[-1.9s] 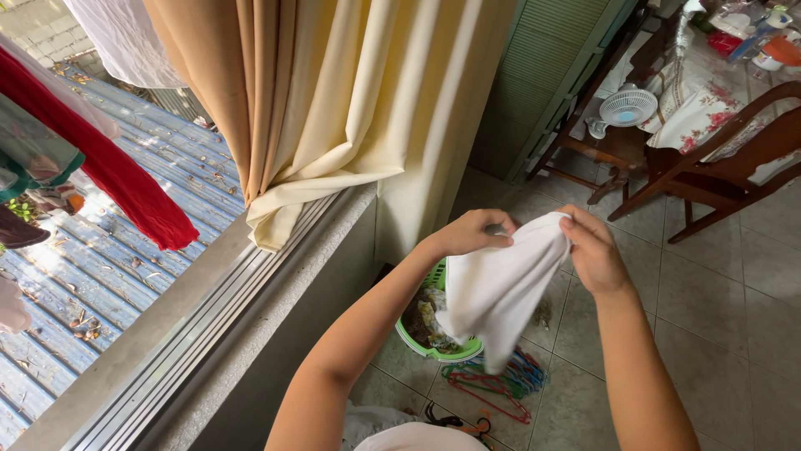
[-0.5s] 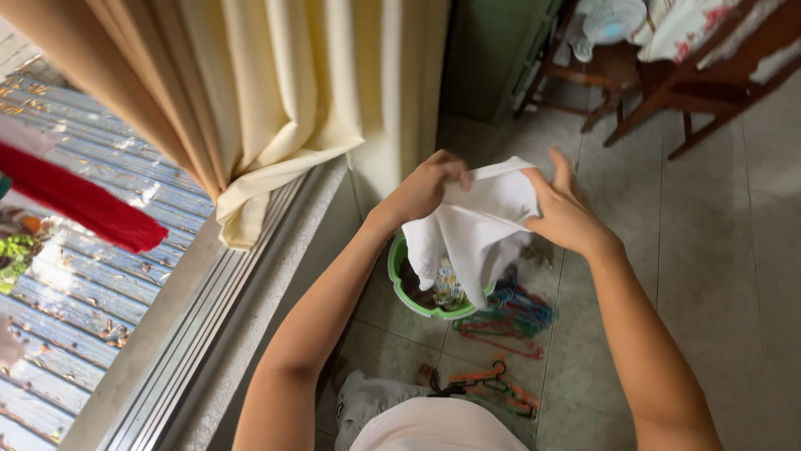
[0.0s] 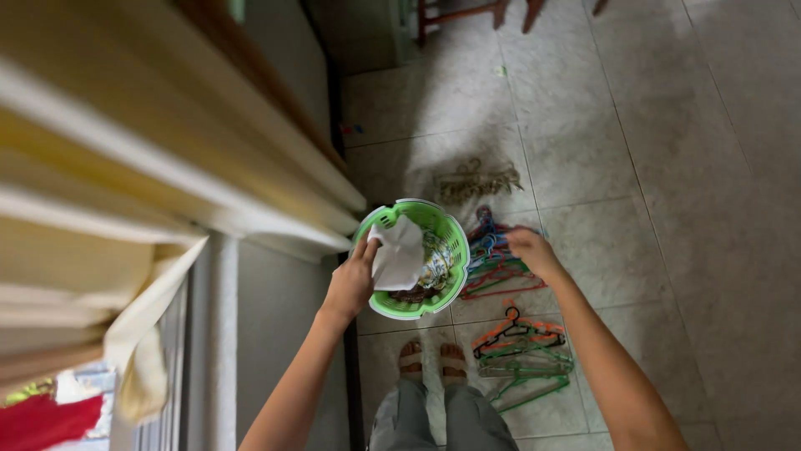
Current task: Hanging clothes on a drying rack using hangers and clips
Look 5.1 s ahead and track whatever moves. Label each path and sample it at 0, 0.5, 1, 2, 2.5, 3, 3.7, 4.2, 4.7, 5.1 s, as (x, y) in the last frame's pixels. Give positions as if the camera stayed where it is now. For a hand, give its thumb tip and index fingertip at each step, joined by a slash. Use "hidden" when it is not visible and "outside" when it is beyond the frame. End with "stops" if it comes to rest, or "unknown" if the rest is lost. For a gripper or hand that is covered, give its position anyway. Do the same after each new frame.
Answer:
white T-shirt: (397, 254) (384, 251) (386, 254) (400, 272) (363, 321) (206, 424) outside outside outside outside
red plastic hanger: (501, 282) (501, 282) (499, 280) (501, 258) (398, 301) outside outside hidden hidden hidden
left hand: (363, 273)/(375, 239) (373, 255)/(377, 231) (377, 254)/(385, 233) (352, 292)/(368, 245) (324, 370)/(325, 338) outside unknown
right hand: (509, 246)/(504, 241) (510, 285)/(509, 280) (502, 273)/(501, 270) (485, 281)/(476, 273) (370, 339)/(369, 326) outside outside outside unknown

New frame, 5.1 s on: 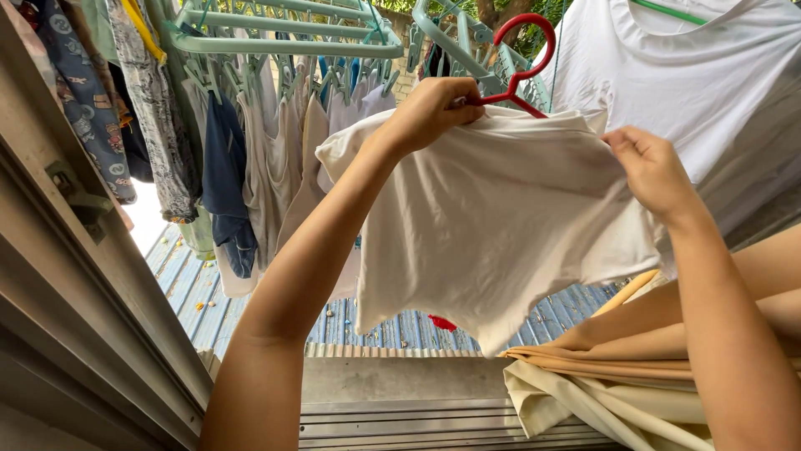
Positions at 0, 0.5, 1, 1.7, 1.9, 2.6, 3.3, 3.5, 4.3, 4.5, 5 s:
white T-shirt: (488, 219) (559, 256) (671, 266) (659, 91) (647, 78) (610, 202) stops
red plastic hanger: (513, 94) (597, 103) (706, 116) outside outside outside hidden hidden hidden hidden hidden
pale green clip hanger with red and green clothes: (469, 53) (469, 53) (487, 63) (480, 65) (485, 66) (500, 73) (492, 115) stops
left hand: (483, 114)/(475, 118) (481, 127)/(483, 129) (490, 111)/(507, 73) (504, 92)/(500, 86) (509, 89)/(505, 85) (532, 99)/(542, 75) outside/(581, 445) outside outside outside outside
right hand: (613, 137)/(599, 142) (693, 173)/(682, 173) outside (767, 1)/(786, 12) outside (719, 56)/outside outside outside outside outside outside

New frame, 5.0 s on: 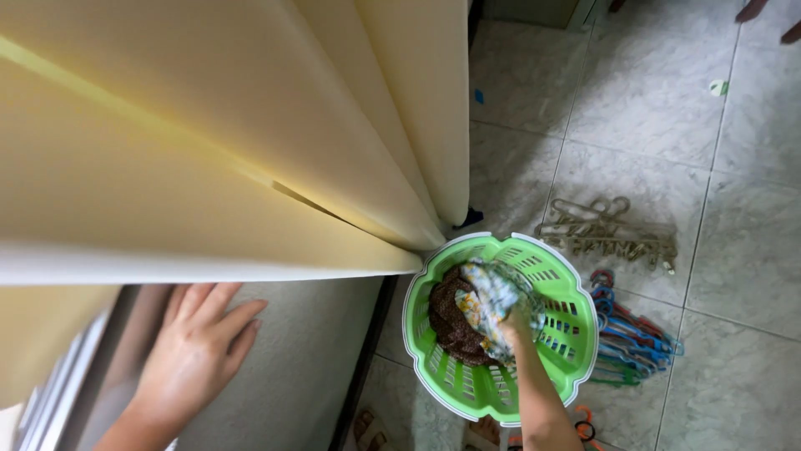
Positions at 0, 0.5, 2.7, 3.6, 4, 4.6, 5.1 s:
floral print garment: (498, 304) (489, 333) outside outside hidden hidden outside
left hand: (254, 320)/(260, 306) (197, 354)/(201, 341) unknown
right hand: (499, 323)/(500, 312) (526, 378)/(520, 373) unknown

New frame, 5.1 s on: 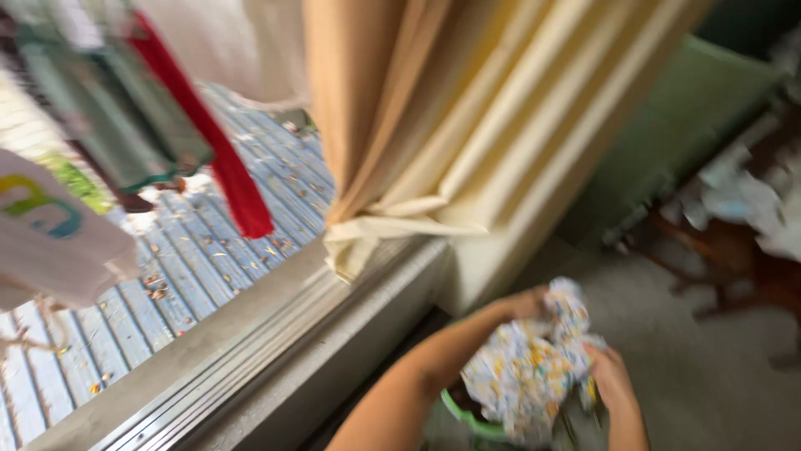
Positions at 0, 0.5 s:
left hand: (552, 319)/(549, 315) (412, 284)/(418, 270)
right hand: (586, 347)/(581, 345) (418, 285)/(404, 282)

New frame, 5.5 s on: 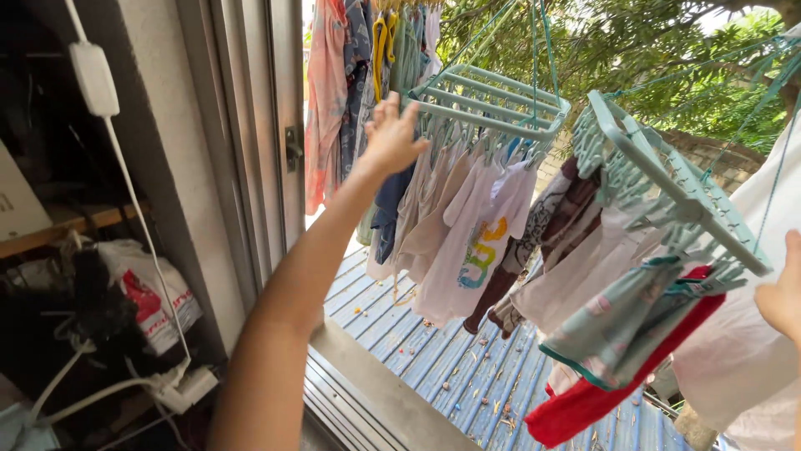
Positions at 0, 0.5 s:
left hand: (429, 143)/(416, 99) (394, 85)/(377, 54)

